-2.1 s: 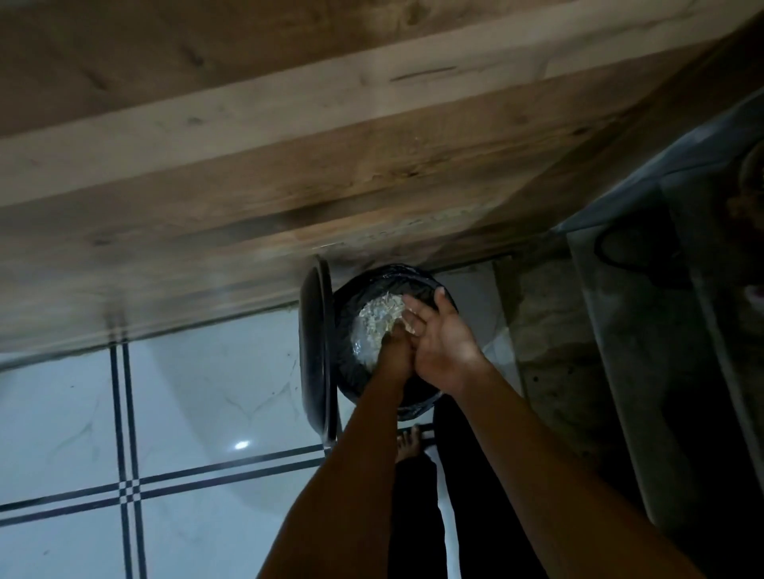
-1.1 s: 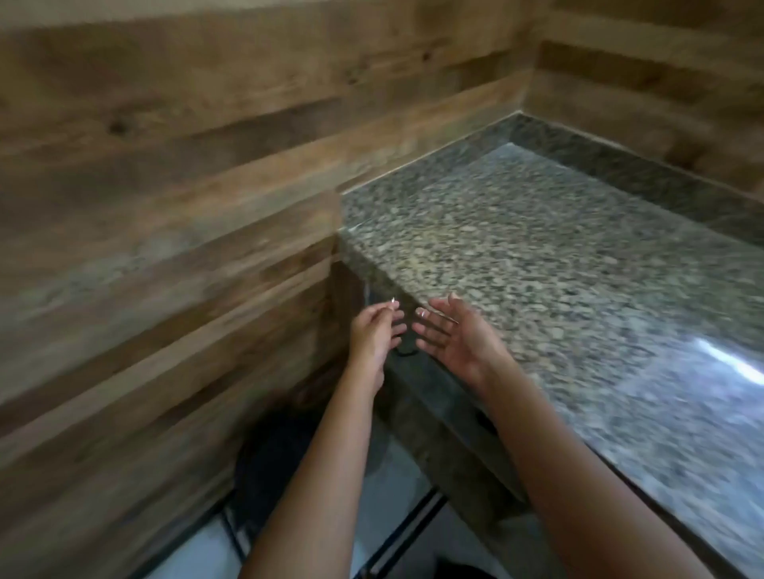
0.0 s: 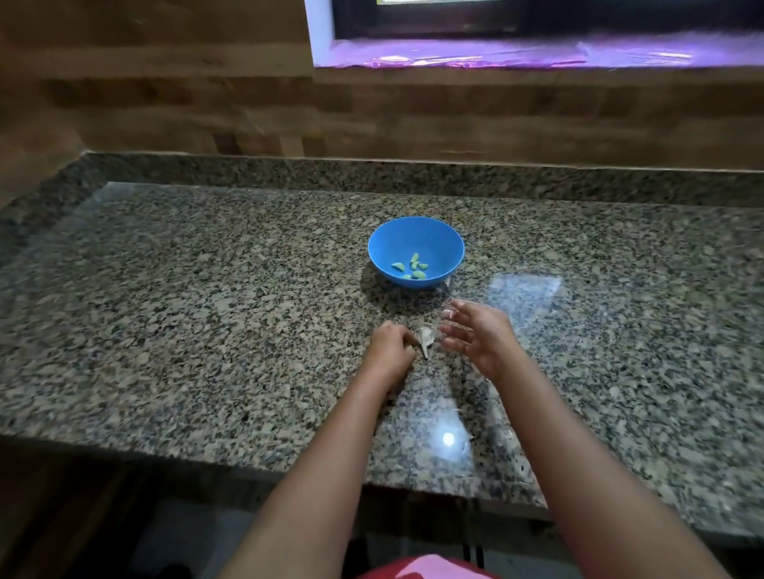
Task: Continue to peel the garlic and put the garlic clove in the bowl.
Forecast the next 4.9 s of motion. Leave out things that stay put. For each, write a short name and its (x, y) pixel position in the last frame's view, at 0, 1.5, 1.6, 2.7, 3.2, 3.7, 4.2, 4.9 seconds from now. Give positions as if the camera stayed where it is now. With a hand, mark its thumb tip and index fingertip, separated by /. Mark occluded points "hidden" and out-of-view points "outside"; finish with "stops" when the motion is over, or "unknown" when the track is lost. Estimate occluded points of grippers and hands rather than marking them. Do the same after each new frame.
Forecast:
partial garlic bulb: (426, 340) (431, 334) (430, 330) (432, 325) (430, 330) (431, 337) stops
left hand: (414, 348)/(413, 337) (422, 335)/(417, 316) (425, 333)/(421, 315) (431, 326)/(434, 313) (429, 334)/(432, 322) stops
right hand: (454, 305)/(446, 304) (430, 335)/(434, 326) (433, 332)/(433, 324) (438, 328)/(436, 327) (430, 335)/(434, 330) (430, 341)/(434, 338) (430, 338)/(435, 333) (441, 338)/(443, 345)

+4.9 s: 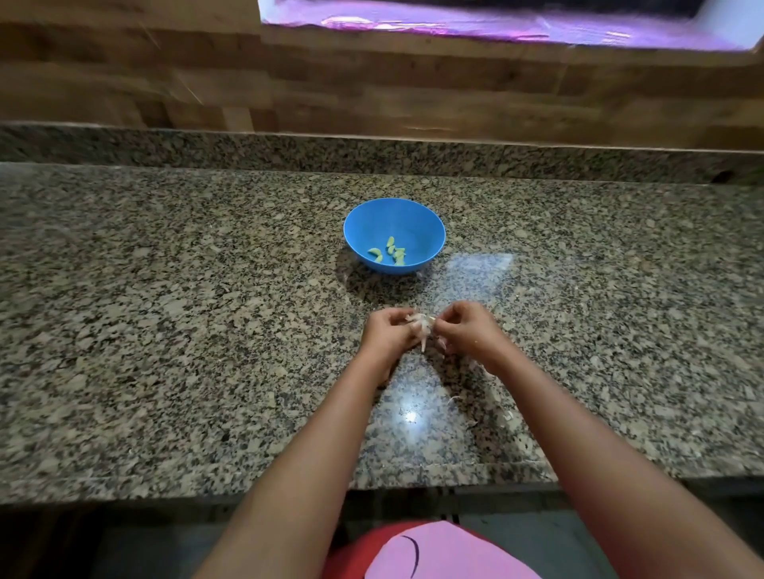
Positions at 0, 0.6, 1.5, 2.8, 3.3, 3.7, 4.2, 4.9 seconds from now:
garlic clove: (434, 322) (459, 338) hidden (481, 333) (470, 333) stops
left hand: (421, 326)/(416, 314) (436, 333)/(408, 302) (458, 356)/(423, 324) (463, 327)/(472, 336) (460, 324)/(469, 342) (454, 340)/(455, 340) (456, 341)/(458, 335) (464, 328)/(463, 328)
right hand: (431, 325)/(435, 332) (456, 341)/(460, 336) (459, 350)/(463, 348) (478, 337)/(477, 345) stops

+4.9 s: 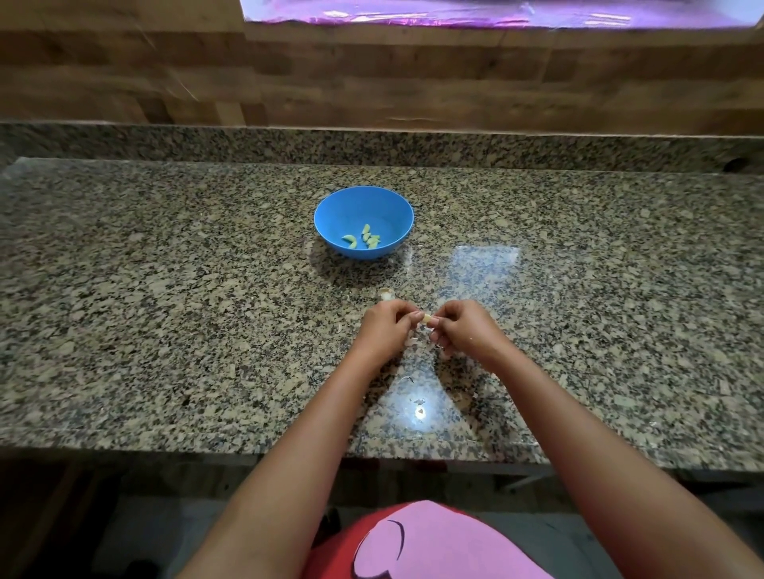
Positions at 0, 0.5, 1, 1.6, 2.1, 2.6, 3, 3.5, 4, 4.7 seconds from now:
garlic clove: (427, 318) (424, 314) (421, 310) (404, 315) (360, 318) stops
bits of garlic skin: hidden hidden hidden (431, 316) (415, 312) (417, 330) (434, 346) (437, 357) (419, 360) (35, 471)
left hand: (420, 311)/(422, 312) (416, 312)/(419, 321) (412, 307)/(415, 316) (400, 317)/(402, 312) (355, 318)/(347, 300) (414, 349)/(399, 316) (410, 349)/(411, 342) (435, 396)/(418, 367) (409, 379)/(411, 367) (10, 484)/outside
right hand: (434, 319)/(429, 327) (439, 319)/(434, 321) (440, 319)/(431, 322) (435, 318)/(433, 321) (419, 311)/(414, 315) (420, 341)/(414, 328) (442, 344)/(436, 344) (447, 356)/(436, 356) (425, 361)/(420, 360) (71, 450)/(54, 452)

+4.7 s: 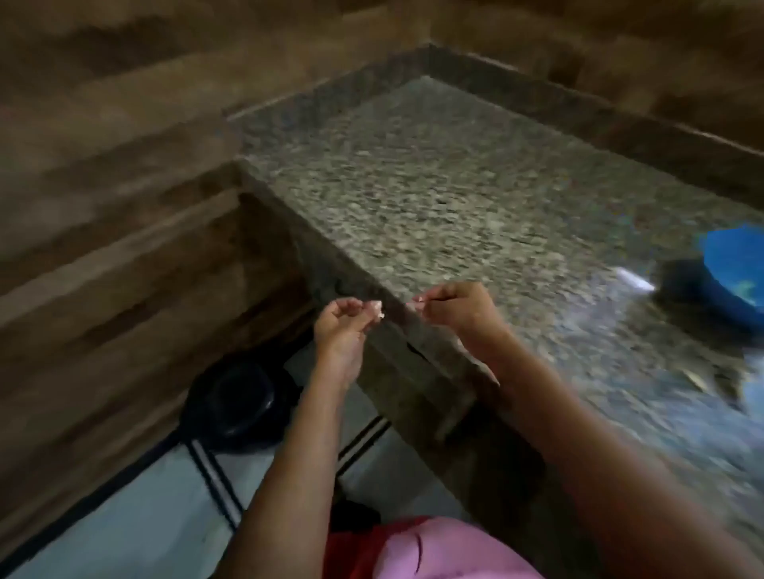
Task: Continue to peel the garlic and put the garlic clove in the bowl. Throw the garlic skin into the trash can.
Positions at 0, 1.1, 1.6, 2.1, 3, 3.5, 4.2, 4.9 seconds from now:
partial garlic bulb: (731, 384) (731, 384) (731, 384) (731, 384) (731, 384) (731, 384) (731, 384) (744, 361)
garlic clove: (695, 381) (695, 381) (695, 381) (695, 381) (695, 381) (695, 381) (752, 283) (733, 295)
bits of garlic skin: (396, 309) (220, 340) (209, 355) hidden hidden hidden hidden hidden
left hand: (378, 307)/(360, 304) (211, 348)/(212, 342) (205, 361)/(222, 367) (200, 361)/(212, 356) (499, 187)/(514, 187) (675, 355)/(683, 347) outside/(749, 266) (708, 354)/(721, 335)
right hand: (416, 310)/(416, 306) (230, 342)/(224, 338) (205, 347)/(194, 361) (220, 330)/(209, 347) (575, 207)/(559, 203) outside outside (737, 363)/(731, 372)

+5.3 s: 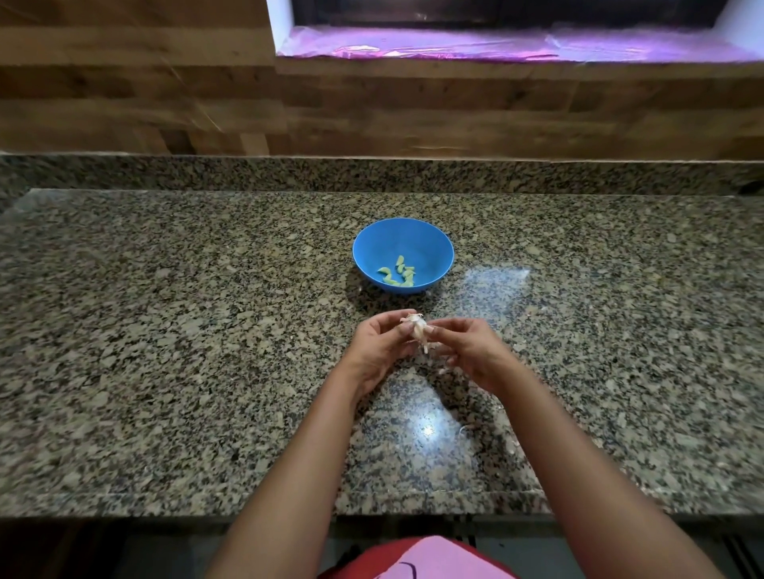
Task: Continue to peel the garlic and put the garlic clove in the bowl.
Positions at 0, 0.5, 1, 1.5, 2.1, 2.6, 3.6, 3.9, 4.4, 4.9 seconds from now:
garlic clove: hidden hidden hidden (436, 331) (466, 356) (468, 353) (473, 345) (465, 344) (466, 338) (463, 347)
left hand: (415, 326)/(418, 316) (418, 327)/(420, 321) (417, 323)/(419, 318) (419, 329)/(425, 320) (413, 331)/(408, 313) (434, 371)/(423, 339) (471, 334)/(466, 350) (462, 332)/(468, 348) (464, 328)/(470, 339) (464, 332)/(467, 353)
right hand: (424, 332)/(422, 332) (416, 330)/(422, 332) (439, 327)/(427, 333) (427, 333)/(427, 331) (465, 351)/(467, 357) (470, 352)/(465, 359) (473, 352)/(470, 356) (472, 343)/(469, 352) (472, 345)/(463, 353) (468, 353)/(464, 365)

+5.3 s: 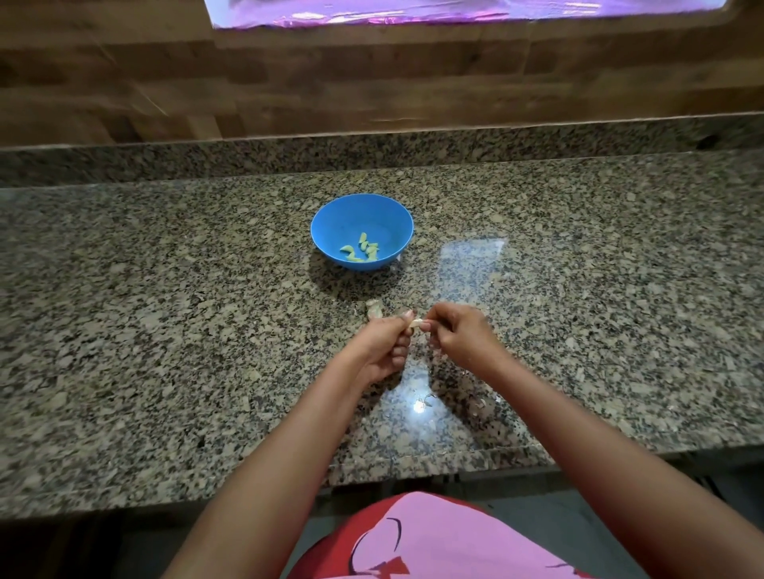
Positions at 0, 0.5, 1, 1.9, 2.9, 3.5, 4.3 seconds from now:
garlic clove: (417, 322) (417, 323) (414, 322) (410, 325) (394, 330) (389, 326) (390, 322)
left hand: (411, 313)/(409, 331) (412, 313)/(408, 325) (407, 318)/(407, 320) (422, 331)/(416, 320) (411, 336)/(406, 328) (405, 328)/(407, 322) (408, 328)/(397, 318)
right hand: (427, 324)/(426, 332) (425, 328)/(419, 335) (421, 324)/(420, 330) (422, 330)/(420, 337) (411, 336)/(414, 336) (410, 330)/(409, 330) (414, 332)/(409, 328)

